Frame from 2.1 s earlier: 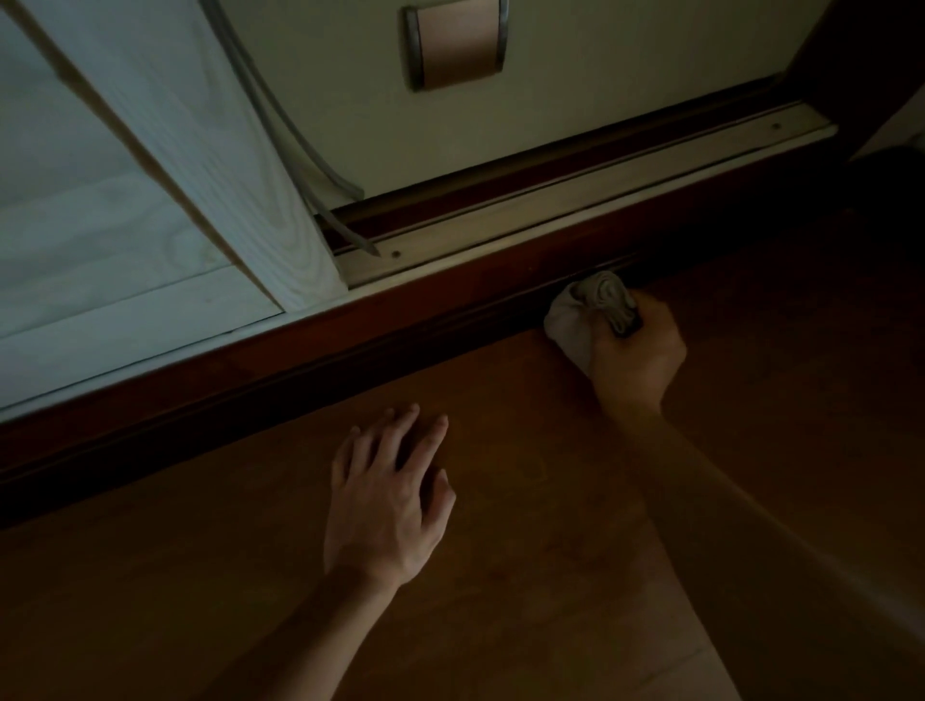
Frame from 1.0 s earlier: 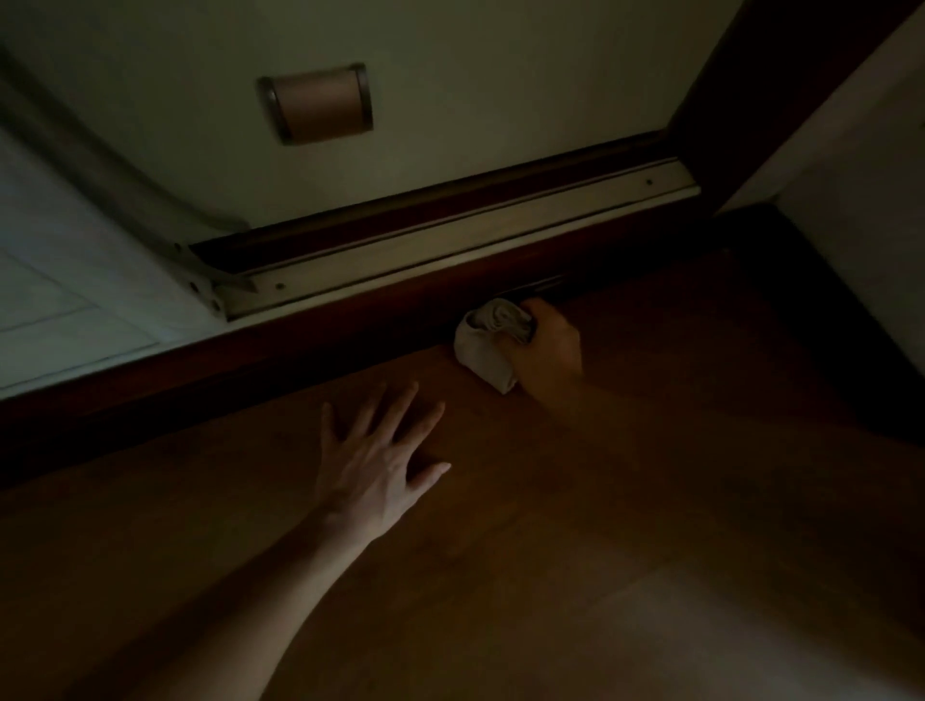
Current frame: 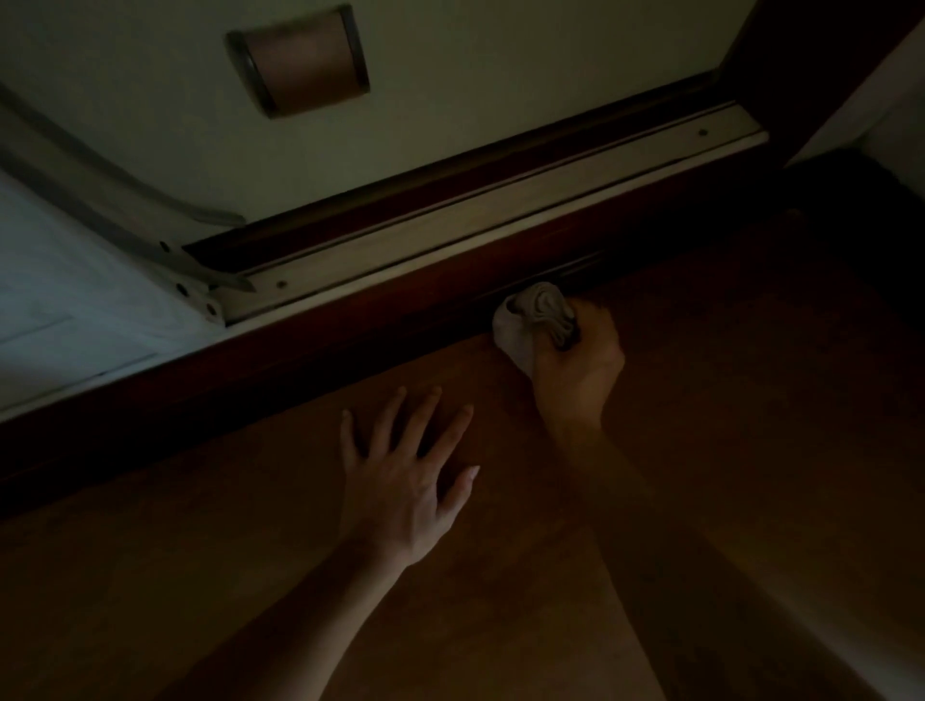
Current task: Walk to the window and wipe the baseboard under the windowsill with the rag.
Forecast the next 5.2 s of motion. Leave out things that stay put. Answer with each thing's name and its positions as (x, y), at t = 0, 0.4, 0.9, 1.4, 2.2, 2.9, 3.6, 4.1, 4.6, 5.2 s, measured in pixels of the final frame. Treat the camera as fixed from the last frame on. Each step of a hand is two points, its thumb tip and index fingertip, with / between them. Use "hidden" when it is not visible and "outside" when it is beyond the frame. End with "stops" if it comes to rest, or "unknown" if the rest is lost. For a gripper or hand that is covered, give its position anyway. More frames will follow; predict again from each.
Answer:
folded light gray rag: (532, 322) (579, 302) (635, 279) (645, 275) (538, 319) (695, 253) (716, 246) (686, 258) (753, 231) (654, 276)
left hand: (474, 467)/(463, 415) (474, 466)/(464, 414) (473, 467)/(464, 416) (472, 468)/(464, 414) (482, 458)/(462, 407) (599, 426)/(599, 370) (598, 423)/(598, 369) (599, 425)/(600, 370) (595, 427)/(598, 372) (603, 428)/(609, 379)
right hand: (546, 329)/(557, 308) (595, 309)/(609, 287) (652, 284)/(669, 263) (666, 282)/(678, 260) (553, 323)/(560, 304) (712, 262)/(724, 247) (732, 251)/(749, 234) (702, 264)/(712, 247) (777, 235)/(794, 221) (668, 278)/(680, 262)

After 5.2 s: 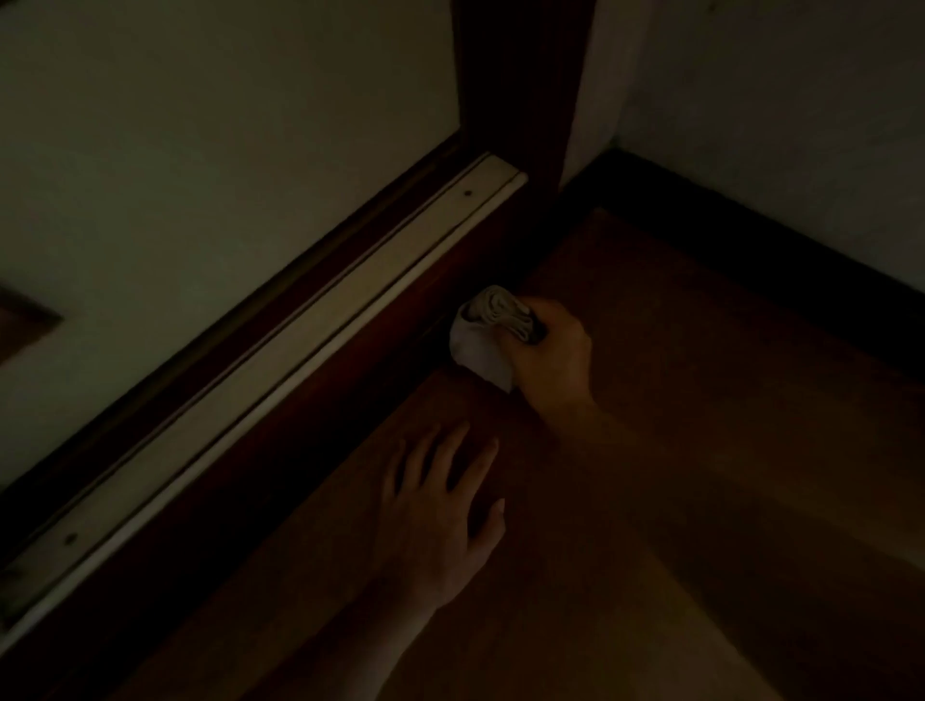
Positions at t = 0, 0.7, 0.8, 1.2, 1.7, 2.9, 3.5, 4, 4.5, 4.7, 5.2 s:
folded light gray rag: (488, 331) (678, 333) (647, 325) (561, 254) (593, 221) (607, 210) (645, 307) (676, 246) (637, 218) (689, 247) (693, 244)
left hand: (500, 502)/(491, 444) (562, 442)/(571, 387) (562, 444)/(572, 388) (559, 446)/(571, 390) (562, 442)/(575, 382) (561, 448)/(573, 384) (565, 439)/(576, 388) (593, 438)/(605, 380) stops
right hand: (500, 328)/(505, 308) (693, 327)/(705, 315) (664, 322)/(676, 313) (570, 259)/(579, 244) (607, 220)/(614, 215) (614, 212)/(620, 215) (655, 309)/(659, 300) (690, 251)/(691, 253) (650, 222)/(654, 242) (703, 247)/(702, 276) (704, 240)/(711, 269)

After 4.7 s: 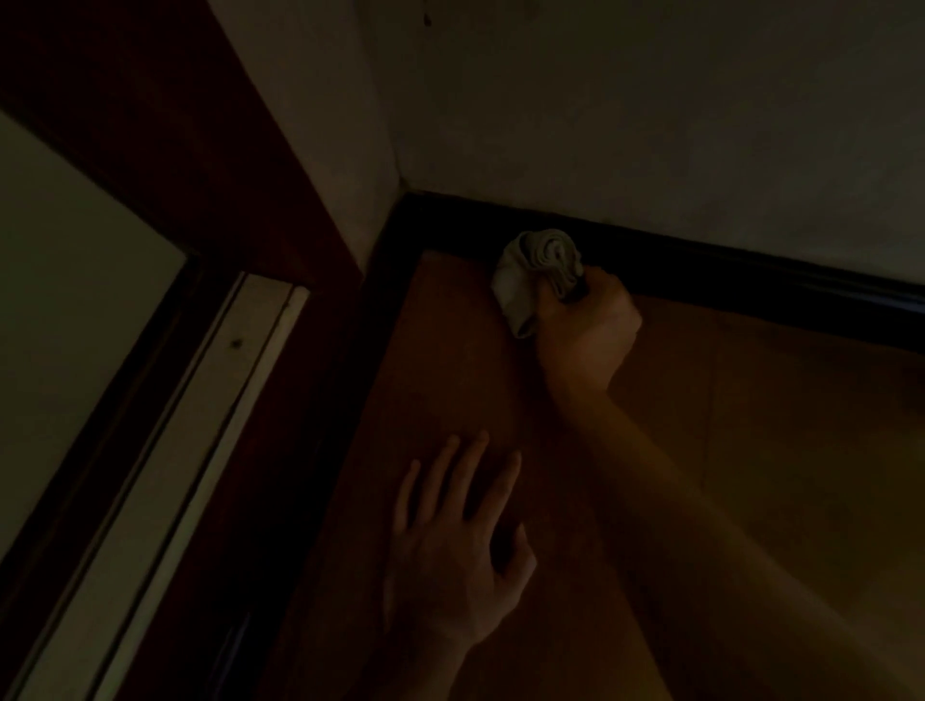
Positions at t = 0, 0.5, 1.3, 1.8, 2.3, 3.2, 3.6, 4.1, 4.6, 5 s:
folded light gray rag: (533, 275) (536, 274) (510, 271) (567, 284) (554, 284) (603, 293) (624, 298) (714, 318) (699, 311) (685, 311)
left hand: (522, 541)/(511, 460) (520, 543)/(514, 463) (522, 538)/(512, 458) (521, 534)/(510, 457) (516, 532)/(509, 452) (603, 517)/(591, 447) (606, 518)/(591, 448) (601, 517)/(585, 447) (604, 516)/(593, 443) (602, 521)/(594, 454)
right hand: (547, 273)/(559, 300) (545, 269)/(565, 292) (526, 261)/(539, 284) (585, 270)/(591, 286) (578, 277)/(585, 307) (625, 287)/(634, 309) (647, 297)/(662, 319) (738, 316)/(749, 343) (720, 310)/(729, 332) (707, 307)/(720, 338)

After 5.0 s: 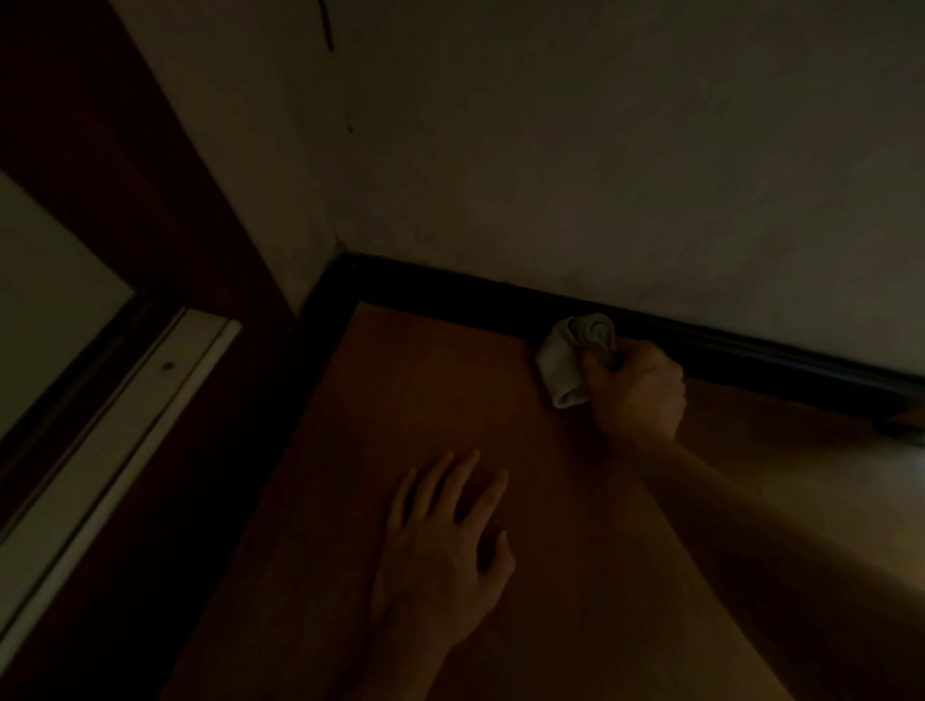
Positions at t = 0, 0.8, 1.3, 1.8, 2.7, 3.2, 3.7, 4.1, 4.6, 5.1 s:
folded light gray rag: (572, 356) (613, 365) (623, 367) (654, 376) (685, 381) (673, 380) (763, 399) (759, 398) (719, 389) (740, 394)
left hand: (503, 542)/(500, 482) (563, 524)/(556, 474) (562, 521)/(555, 473) (564, 521)/(556, 475) (628, 539)/(640, 464) (640, 539)/(647, 462) (652, 533)/(652, 470) (651, 533)/(653, 471) (655, 532)/(664, 464) (707, 550)/(706, 476)
right hand: (588, 352)/(601, 377) (633, 363)/(643, 382) (643, 365)/(656, 385) (671, 370)/(684, 390) (704, 378)/(714, 391) (691, 375)/(698, 384) (784, 400)/(794, 411) (782, 398)/(791, 406) (739, 388)/(747, 398) (764, 391)/(773, 400)

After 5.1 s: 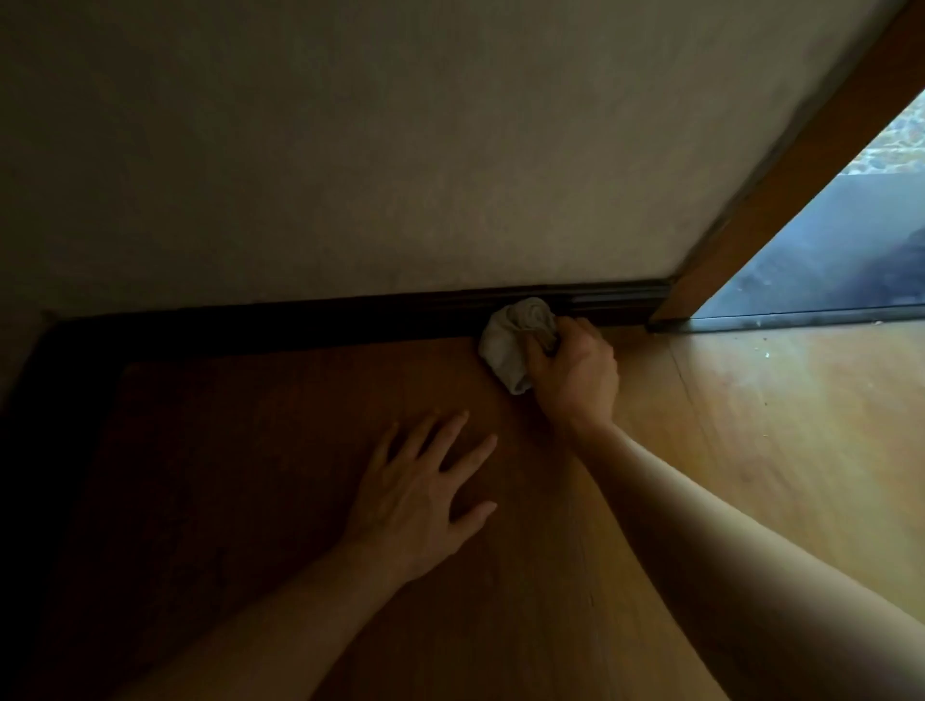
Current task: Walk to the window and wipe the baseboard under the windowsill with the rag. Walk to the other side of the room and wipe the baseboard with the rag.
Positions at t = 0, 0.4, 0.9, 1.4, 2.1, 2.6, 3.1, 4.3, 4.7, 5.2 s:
folded light gray rag: (515, 341) (570, 336) (525, 339) (528, 340) (570, 336) (656, 329) (535, 337) outside hidden hidden
left hand: (496, 501)/(495, 429) (493, 496)/(487, 446) (497, 491)/(494, 435) (500, 493)/(502, 427) (494, 501)/(487, 446) (494, 499)/(487, 445) (492, 502)/(489, 445) (761, 100)/outside unknown
right hand: (529, 333)/(544, 338) (590, 334)/(603, 332) (539, 337)/(552, 327) (542, 332)/(556, 332) (581, 329)/(594, 319) (672, 327)/(682, 321) (547, 331)/(556, 323) outside unknown

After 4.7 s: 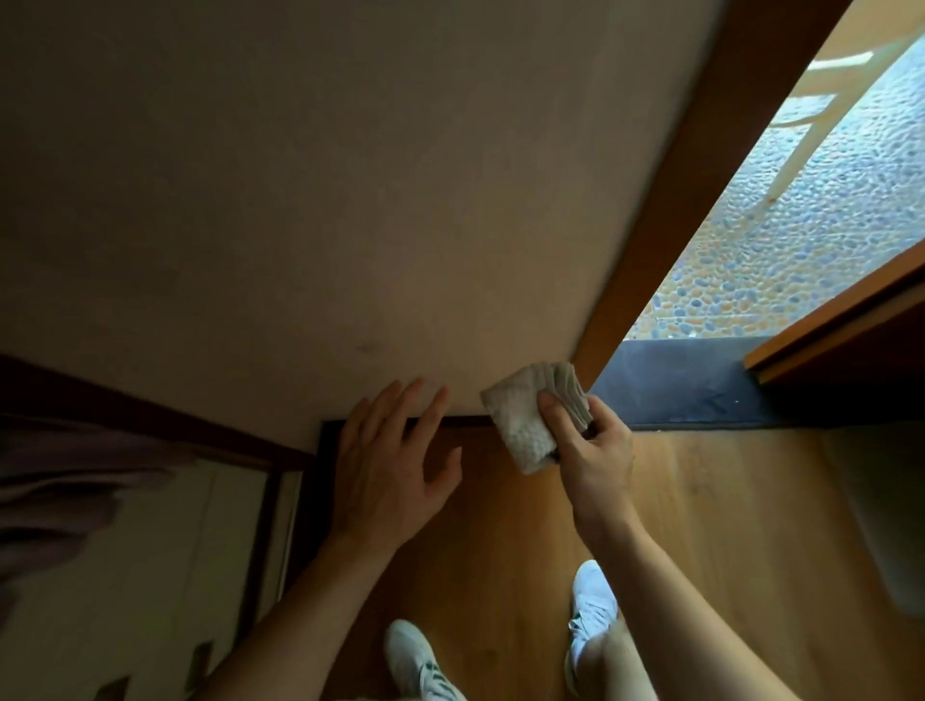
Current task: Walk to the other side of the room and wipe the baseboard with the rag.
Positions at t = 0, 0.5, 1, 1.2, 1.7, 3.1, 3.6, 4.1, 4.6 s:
folded light gray rag: (533, 413) (659, 403) outside hidden hidden hidden hidden hidden hidden
left hand: (452, 449)/(438, 393) (446, 459)/(434, 344) outside outside unknown
right hand: (543, 400)/(540, 400) (717, 360)/(677, 402) unknown

